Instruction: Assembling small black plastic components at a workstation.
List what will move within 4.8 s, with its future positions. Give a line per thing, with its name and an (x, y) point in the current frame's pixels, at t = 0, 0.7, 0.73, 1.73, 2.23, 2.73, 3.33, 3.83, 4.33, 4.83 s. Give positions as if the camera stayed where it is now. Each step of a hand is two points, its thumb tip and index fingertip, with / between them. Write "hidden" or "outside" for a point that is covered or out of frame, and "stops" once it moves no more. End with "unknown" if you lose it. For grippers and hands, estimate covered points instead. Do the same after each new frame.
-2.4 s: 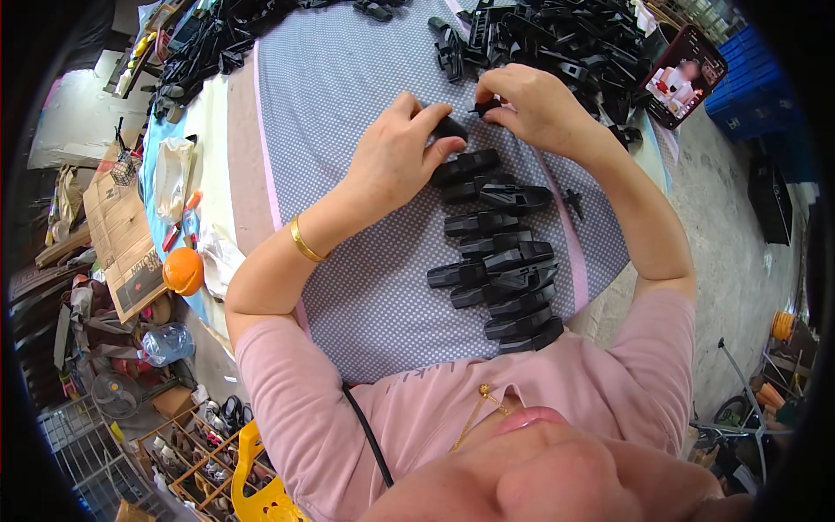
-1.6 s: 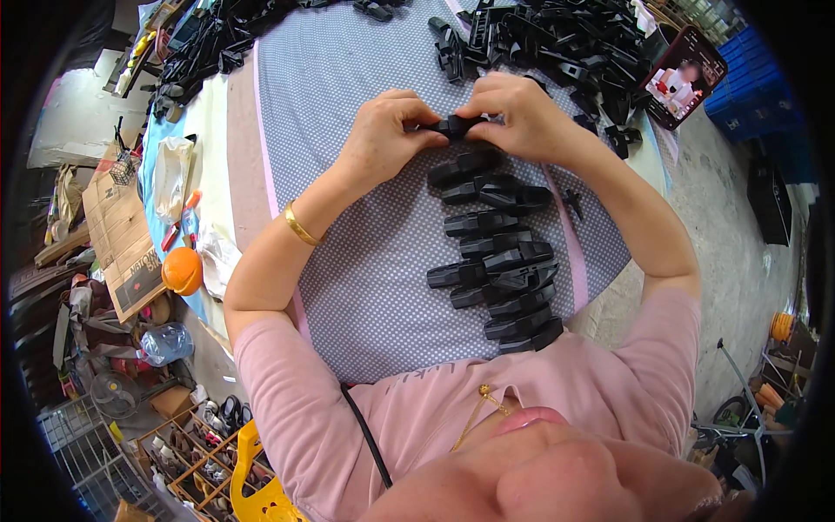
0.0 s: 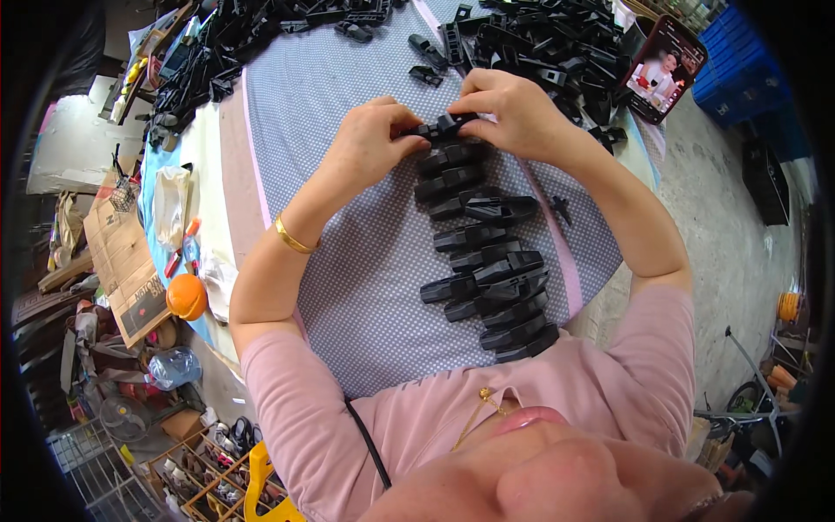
black plastic clip body: (434, 129) (450, 146) stops
black plastic clip body: (428, 52) (428, 52) (428, 52) (422, 112) (430, 113) (443, 115) (456, 135) stops
black plastic clip body: hidden hidden hidden (451, 44) (451, 44) (451, 44) (457, 49) (427, 78) (426, 107) (443, 109)
small black plastic lever: (425, 76) (421, 74) (423, 72) (441, 109) (458, 105) (454, 110) (470, 132) (470, 132) hidden hidden
small black plastic lever: hidden hidden hidden hidden hidden hidden (472, 53) (463, 60) (447, 91) (463, 103)
left hand: (418, 141)/(414, 124) (413, 74)/(422, 57) (414, 68)/(425, 49) (423, 119)/(418, 104) (429, 122)/(426, 106) (432, 123)/(428, 107) (441, 71)/(455, 50) (422, 96)/(425, 69) (426, 117)/(425, 98) (419, 118)/(414, 105)
right hand: (466, 128)/(455, 108) (437, 105)/(433, 84) (438, 106)/(433, 83) (452, 117)/(445, 105) (461, 114)/(455, 95) (464, 112)/(461, 96) (471, 66)/(480, 48) (475, 79)/(469, 59) (455, 103)/(444, 78) (473, 107)/(460, 93)

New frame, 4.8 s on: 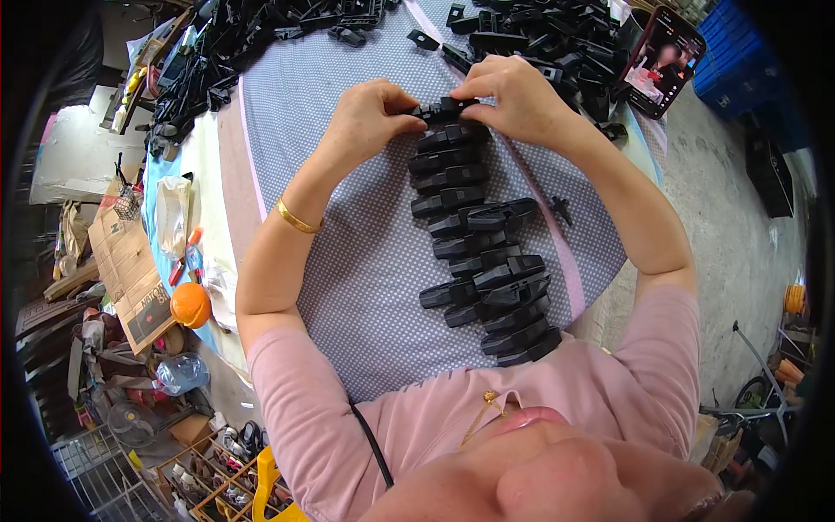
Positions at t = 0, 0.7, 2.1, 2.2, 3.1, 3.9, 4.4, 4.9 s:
black plastic clip body: (458, 59) (455, 60) (414, 100) (395, 95) (412, 103) hidden hidden hidden
small black plastic lever: (458, 104) (460, 124) hidden hidden hidden hidden hidden hidden
small black plastic lever: (423, 40) (423, 40) (453, 83) (448, 85) (436, 91) hidden hidden hidden
left hand: (414, 121)/(409, 109) (429, 107)/(434, 86) (428, 112)/(421, 83) (418, 103)/(414, 78) (407, 110)/(403, 94) (426, 137)/(427, 124) (465, 159)/(468, 145) (441, 114)/(438, 99)
right hand: (468, 108)/(454, 95) (461, 76)/(452, 51) (455, 95)/(441, 74) (455, 95)/(439, 76) (443, 102)/(436, 82) (465, 66)/(466, 51) (501, 30)/(503, 18) (489, 61)/(484, 39)

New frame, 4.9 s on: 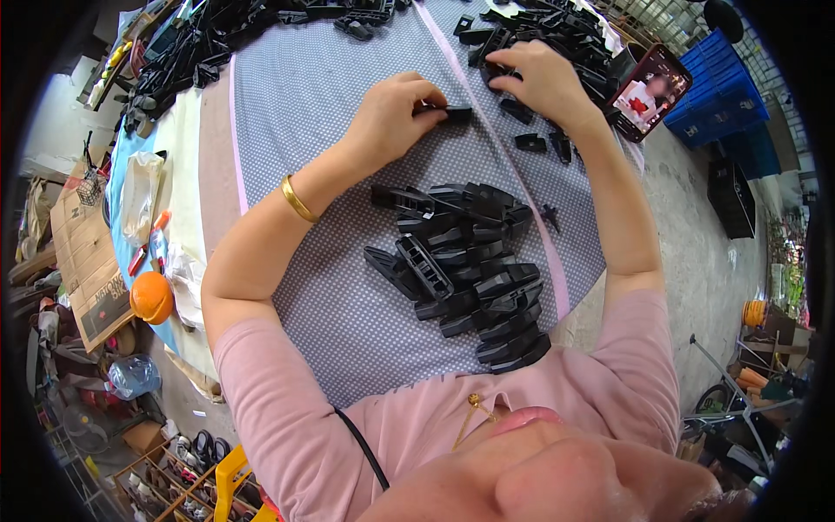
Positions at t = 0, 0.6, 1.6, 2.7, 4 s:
left hand: (441, 116)/(439, 102) (430, 138)/(417, 120) (414, 136)/(399, 117) (448, 132)/(439, 91) (455, 172)/(466, 148)
right hand: (492, 73)/(490, 52) (435, 107)/(427, 90) (458, 124)/(447, 102) (618, 186)/(631, 179) (633, 181)/(642, 190)

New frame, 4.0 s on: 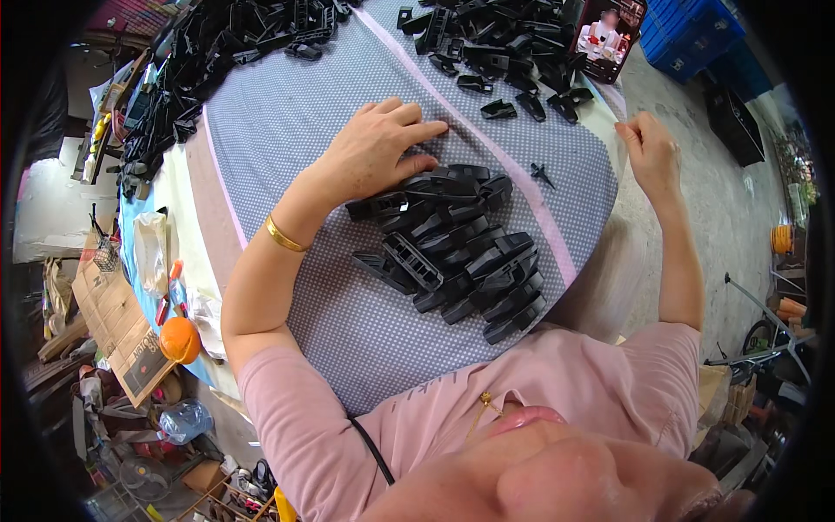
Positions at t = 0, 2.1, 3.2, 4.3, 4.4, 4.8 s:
black plastic clip body: hidden (426, 118) (446, 124) (421, 125) (419, 125) (428, 139)
grey dotted tablecloth: (339, 268) (327, 280) (327, 280) (341, 326) (333, 321) (328, 293)
left hand: (429, 160)/(434, 134) (423, 136)/(424, 103) (269, 291)/(251, 270) (289, 196)/(284, 207) (283, 209)/(281, 219) (398, 148)/(381, 102)
right hand: (617, 124)/(630, 132) (407, 229)/(388, 214) (410, 193)/(396, 176) (420, 167)/(410, 155) (420, 132)/(407, 117) (425, 149)/(410, 124)

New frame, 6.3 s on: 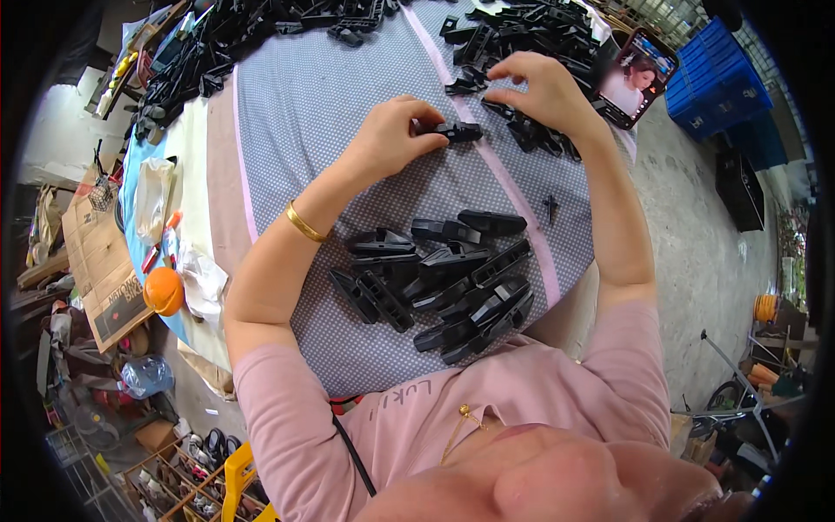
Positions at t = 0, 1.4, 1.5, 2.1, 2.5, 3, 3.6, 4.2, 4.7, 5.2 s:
black plastic clip body: (451, 132) (461, 153) (463, 157) (466, 193) stops
black plastic clip body: hidden hidden hidden (405, 96) (387, 94) (437, 127) (418, 135) (431, 130) (441, 159) (442, 158)
black plastic clip body: hidden hidden hidden (436, 109) (436, 105) (423, 91) (423, 91) (423, 91) (423, 91) (421, 99)
small black plastic lever: hidden hidden hidden (468, 116) (466, 93) (461, 108) (452, 106) (451, 122) (457, 152) (457, 151)
small black plastic lever: hidden hidden hidden hidden hidden hidden (486, 67) (486, 67) (486, 67) (485, 86)
left hand: (441, 142)/(438, 123) (452, 158)/(444, 145) (450, 156)/(443, 145) (403, 102)/(399, 82) (391, 99)/(382, 93) (438, 144)/(439, 130) (402, 127)/(413, 107) (411, 140)/(405, 123) (430, 152)/(422, 140) (426, 118)/(424, 76)
right hand: (489, 93)/(491, 76) (460, 41)/(466, 34) (458, 35)/(467, 28) (447, 95)/(454, 82) (470, 101)/(468, 92) (463, 91)/(450, 91) (450, 124)/(450, 105) (454, 130)/(450, 111) (458, 128)/(452, 117) (483, 93)/(472, 71)

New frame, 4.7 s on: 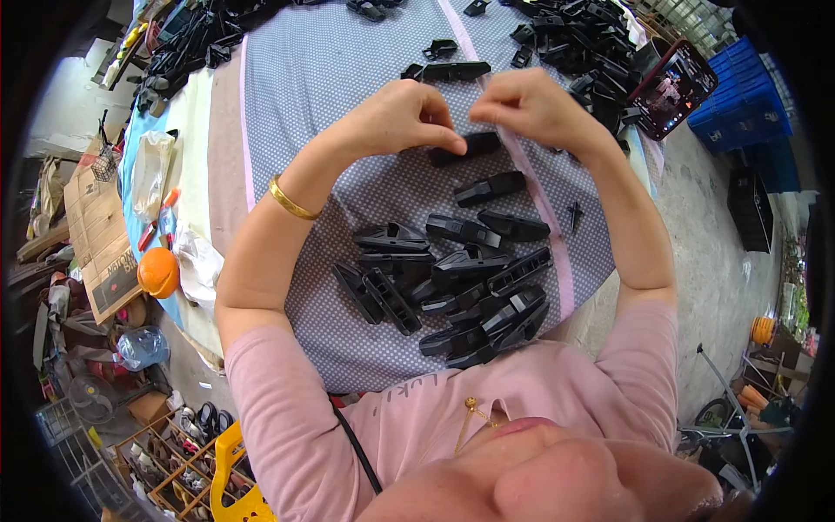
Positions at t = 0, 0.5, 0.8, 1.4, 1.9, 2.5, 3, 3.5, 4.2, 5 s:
black plastic clip body: (455, 70) (460, 80) (457, 98) (467, 110) (481, 144) (497, 174) (503, 198) (518, 224) hidden hidden
small black plastic lever: (522, 56) (519, 75) (478, 81) (483, 103) (499, 145) hidden hidden hidden hidden hidden
left hand: (453, 139)/(445, 125) (452, 102)/(454, 57) (457, 108)/(452, 70) (449, 116)/(440, 101) (477, 151)/(462, 139) (483, 177)/(470, 166) (490, 208)/(482, 193) (487, 229)/(491, 214) (482, 142)/(483, 109) (468, 129)/(473, 104)
right hand: (486, 116)/(480, 104) (515, 82)/(505, 57) (484, 93)/(472, 65) (494, 113)/(488, 95) outside outside (549, 11)/(565, 22) (485, 39)/(488, 16) (474, 66)/(482, 26) (509, 76)/(502, 60)

